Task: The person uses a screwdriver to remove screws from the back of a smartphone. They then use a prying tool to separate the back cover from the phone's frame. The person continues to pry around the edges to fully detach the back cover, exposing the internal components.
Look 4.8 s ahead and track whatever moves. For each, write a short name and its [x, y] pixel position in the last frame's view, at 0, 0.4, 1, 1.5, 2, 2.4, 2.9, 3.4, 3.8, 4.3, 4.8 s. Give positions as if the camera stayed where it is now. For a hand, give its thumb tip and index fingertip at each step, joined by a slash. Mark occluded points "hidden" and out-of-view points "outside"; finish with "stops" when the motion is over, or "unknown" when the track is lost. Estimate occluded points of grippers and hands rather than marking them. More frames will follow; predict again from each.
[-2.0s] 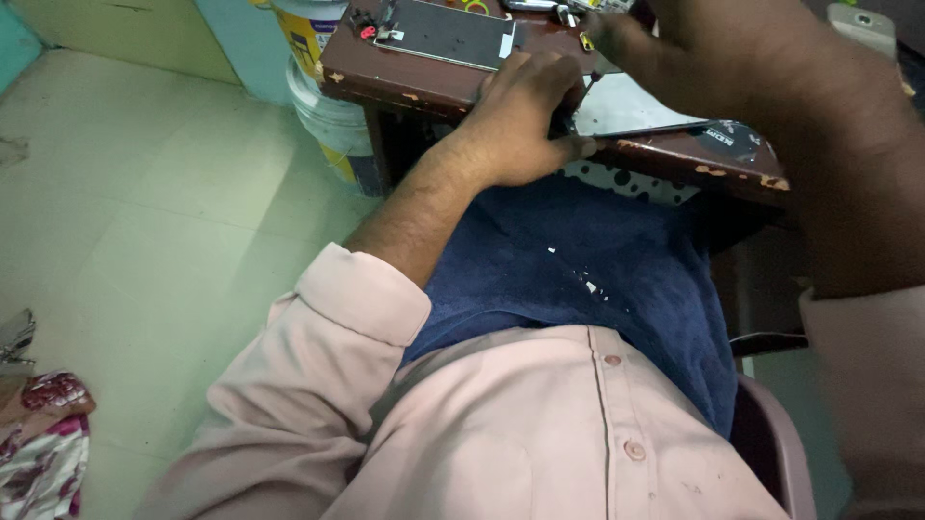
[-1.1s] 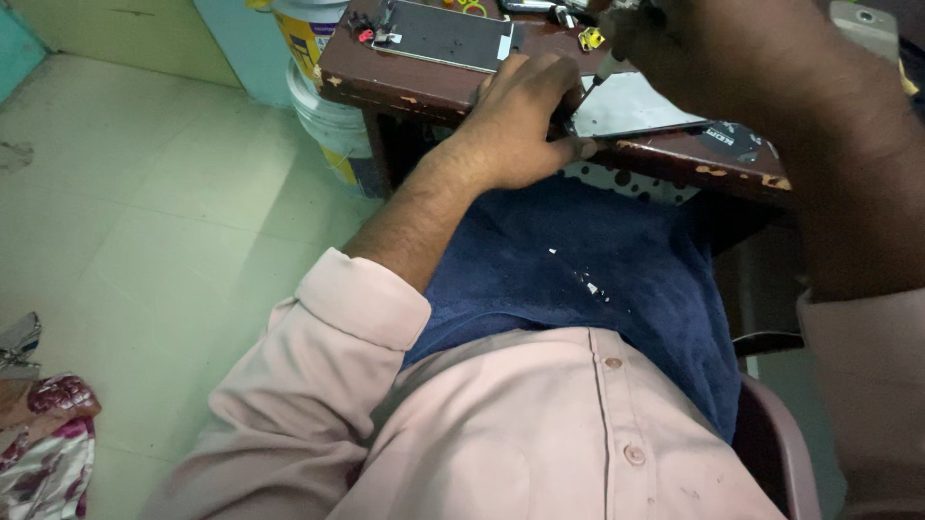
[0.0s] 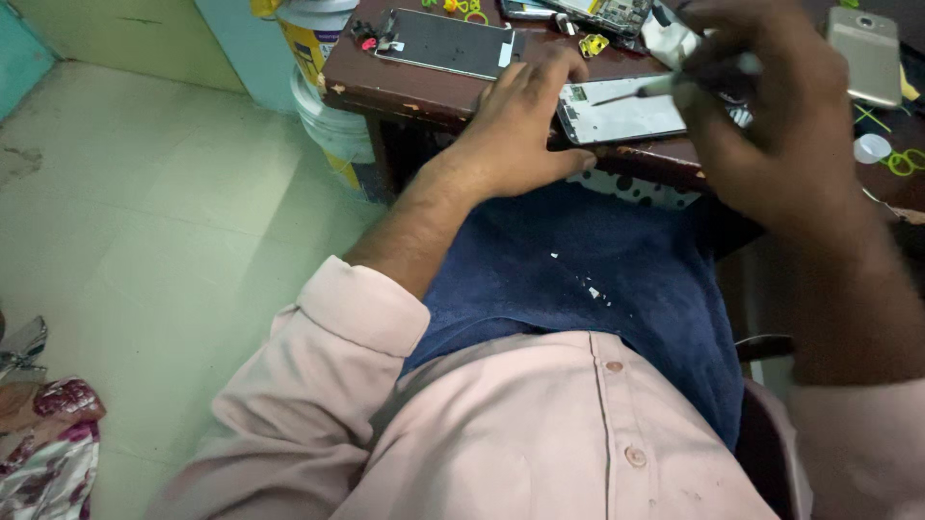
silver smartphone with screen removed: [630, 110] [637, 111] [640, 112] [640, 112] [640, 112] [643, 91] [602, 47] [596, 54] [599, 54] [595, 55] [619, 35]
purple and white screwdriver: [668, 84] [712, 128] [678, 338] [692, 342] [700, 345] stops
left hand: [583, 165]/[580, 78] [587, 148]/[589, 99] [712, 288]/[703, 276] [861, 463]/[857, 458] [587, 169]/[617, 94] [584, 116]/[592, 89] [559, 23]/[563, 7] [555, 31]/[558, 8] [558, 23]/[562, 10] [552, 13]/[559, 10] [561, 1]/outside
right hand: [688, 86]/[701, 35] [737, 122]/[793, 91] [635, 232]/[634, 223] [647, 314]/[652, 331] [681, 307]/[673, 294] [677, 305]/[665, 289] [674, 302]/[663, 288] stops

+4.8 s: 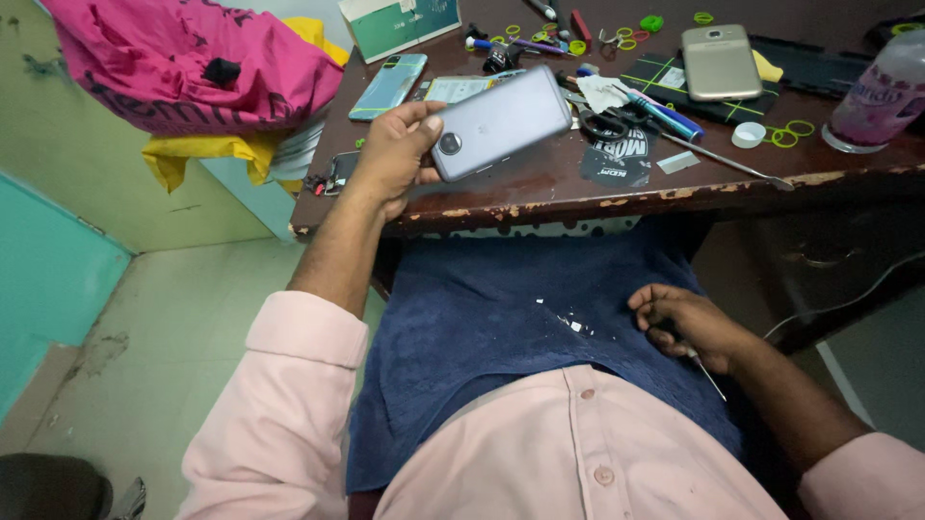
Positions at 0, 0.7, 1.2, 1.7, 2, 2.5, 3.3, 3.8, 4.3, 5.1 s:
silver smartphone with screen removed: [500, 123] [496, 148] [494, 148] [486, 110] [582, 298] [564, 303] [491, 282] [361, 189] [345, 196] [349, 200]
purple and white screwdriver: [689, 350] [692, 350] [692, 351] [689, 352] [677, 352] [657, 356] hidden hidden hidden hidden
left hand: [440, 121]/[450, 111] [442, 134]/[452, 127] [437, 136]/[448, 130] [431, 126]/[433, 103] [530, 321]/[545, 306] [529, 355]/[479, 250] [434, 257]/[518, 238] [298, 187]/[385, 142] [289, 200]/[365, 155] [297, 200]/[379, 163]
right hand: [648, 314]/[635, 307] [649, 314]/[635, 308] [646, 314]/[633, 307] [645, 308]/[632, 308] [653, 273]/[619, 308] [625, 285]/[599, 301] [637, 121]/[628, 91] [605, 122]/[596, 102] [527, 156]/[510, 143] [544, 165]/[528, 153]

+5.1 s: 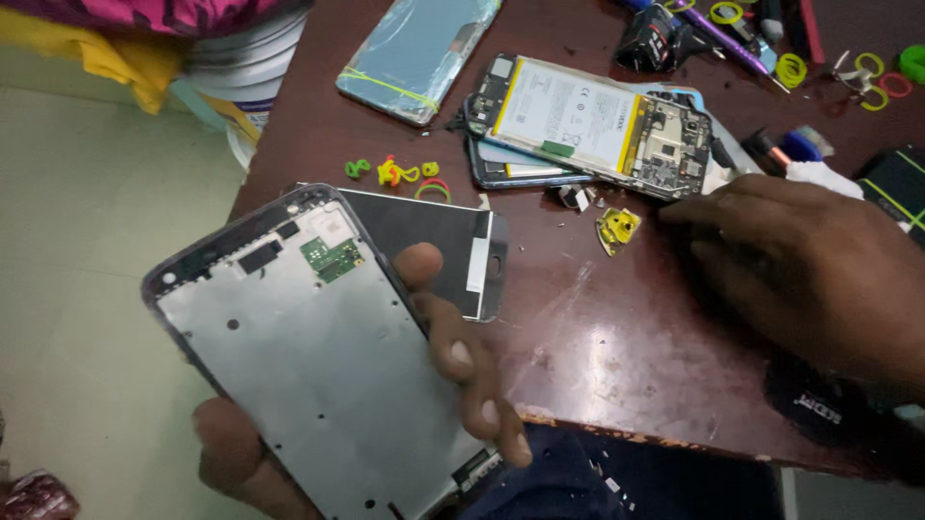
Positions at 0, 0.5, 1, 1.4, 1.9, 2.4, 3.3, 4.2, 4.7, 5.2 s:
silver smartphone with screen removed: [330, 368] [346, 368] [330, 381] [314, 282] [261, 285] [251, 274] [255, 265] [251, 278] [248, 283] [253, 275]
left hand: [184, 412]/[412, 262] [210, 402]/[433, 272] [136, 375]/[414, 269] [155, 291]/[324, 189] [87, 297]/[294, 189] [76, 294]/[282, 180] [82, 287]/[280, 160] [59, 318]/[267, 159] [62, 318]/[279, 171] [63, 315]/[274, 159]
right hand: [700, 257]/[673, 212] [693, 262]/[666, 223] [719, 210]/[726, 188] [562, 213]/[570, 186] [615, 228]/[608, 203] [641, 322]/[624, 304] [520, 184]/[524, 155] [510, 142]/[512, 124] [596, 153]/[603, 132] [512, 183]/[533, 151]

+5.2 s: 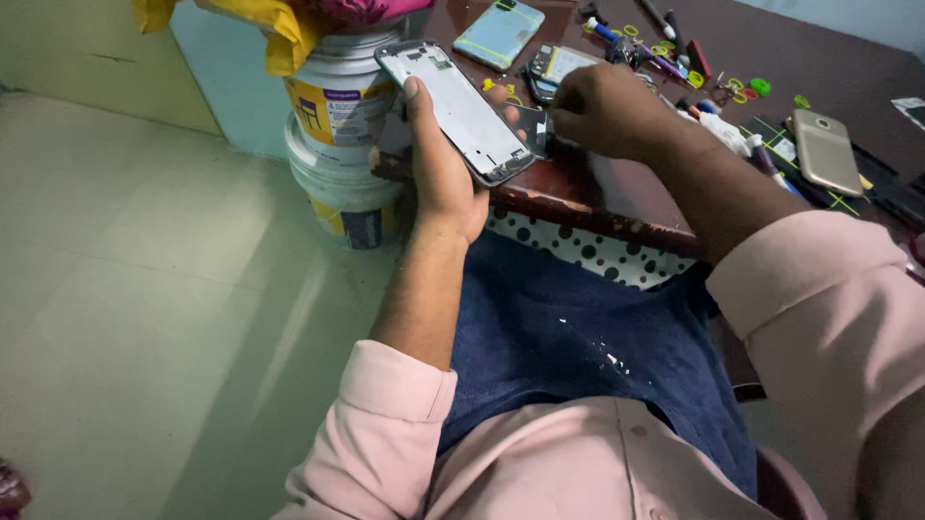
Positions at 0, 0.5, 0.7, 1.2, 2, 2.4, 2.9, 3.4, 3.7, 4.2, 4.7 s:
right hand: [556, 121]/[565, 112] [656, 106]/[655, 94] [732, 146]/[729, 132] [727, 178]/[713, 170] [616, 136]/[623, 131] [562, 102]/[558, 95] [667, 128]/[663, 121] [656, 128]/[657, 120] [653, 126]/[658, 118] [690, 78]/[682, 95] [552, 106]/[552, 100]

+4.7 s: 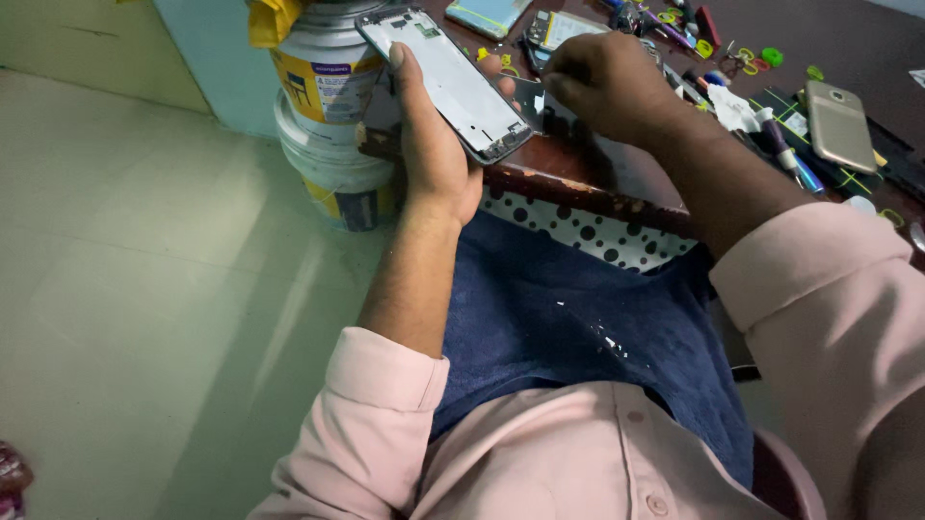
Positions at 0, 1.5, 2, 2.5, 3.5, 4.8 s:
silver smartphone with screen removed: [445, 84] [668, 187] [685, 204] [662, 211] [640, 222] [640, 220]
purple and white screwdriver: [781, 147] [781, 147] [781, 147] [779, 162] [779, 220] [756, 249]
left hand: [389, 57]/[457, 37] [594, 134]/[719, 147] [618, 147]/[736, 167] [601, 158]/[701, 172] [587, 181]/[676, 206] [593, 182]/[671, 215]
right hand: [552, 82]/[552, 74] [755, 340]/[754, 315] [724, 354]/[724, 328] [809, 185]/[819, 176] [758, 231]/[888, 183] [782, 245]/[777, 201]

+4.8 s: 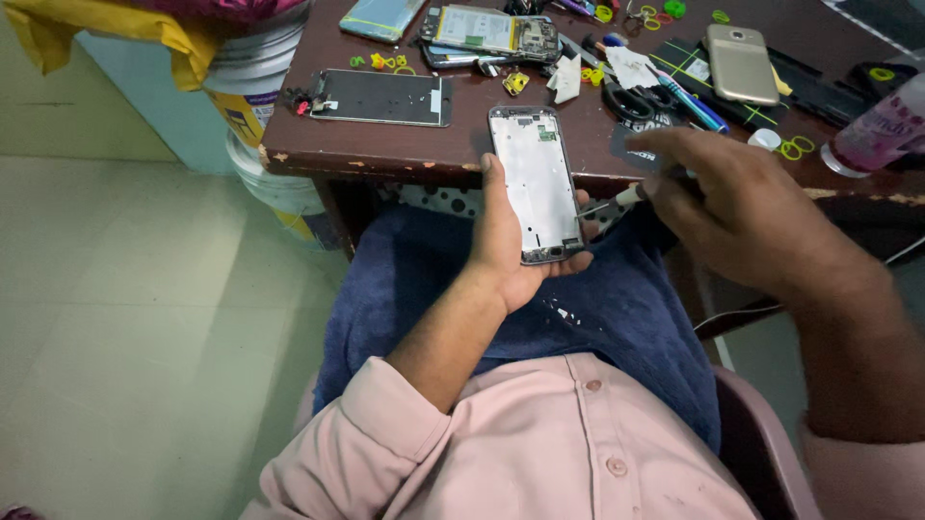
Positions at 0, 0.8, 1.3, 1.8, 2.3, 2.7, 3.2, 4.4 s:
silver smartphone with screen removed: [536, 185] [540, 185] [539, 184] [539, 186] [540, 185] [546, 190] [547, 177] [569, 71]
purple and white screwdriver: [639, 191] [638, 185] [632, 187] [635, 188] [654, 175] [643, 234] [632, 290] [640, 118]
left hand: [479, 158]/[568, 173] [479, 159]/[571, 169] [479, 159]/[571, 168] [479, 160]/[571, 169] [479, 160]/[572, 170] [485, 162]/[576, 170] [552, 174]/[556, 165] [538, 188]/[571, 199]
right hand: [645, 183]/[632, 141] [651, 190]/[637, 130] [642, 198]/[630, 140] [643, 195]/[637, 142] [683, 184]/[685, 137] [639, 212]/[628, 218] [594, 224]/[591, 229] [628, 103]/[628, 91]

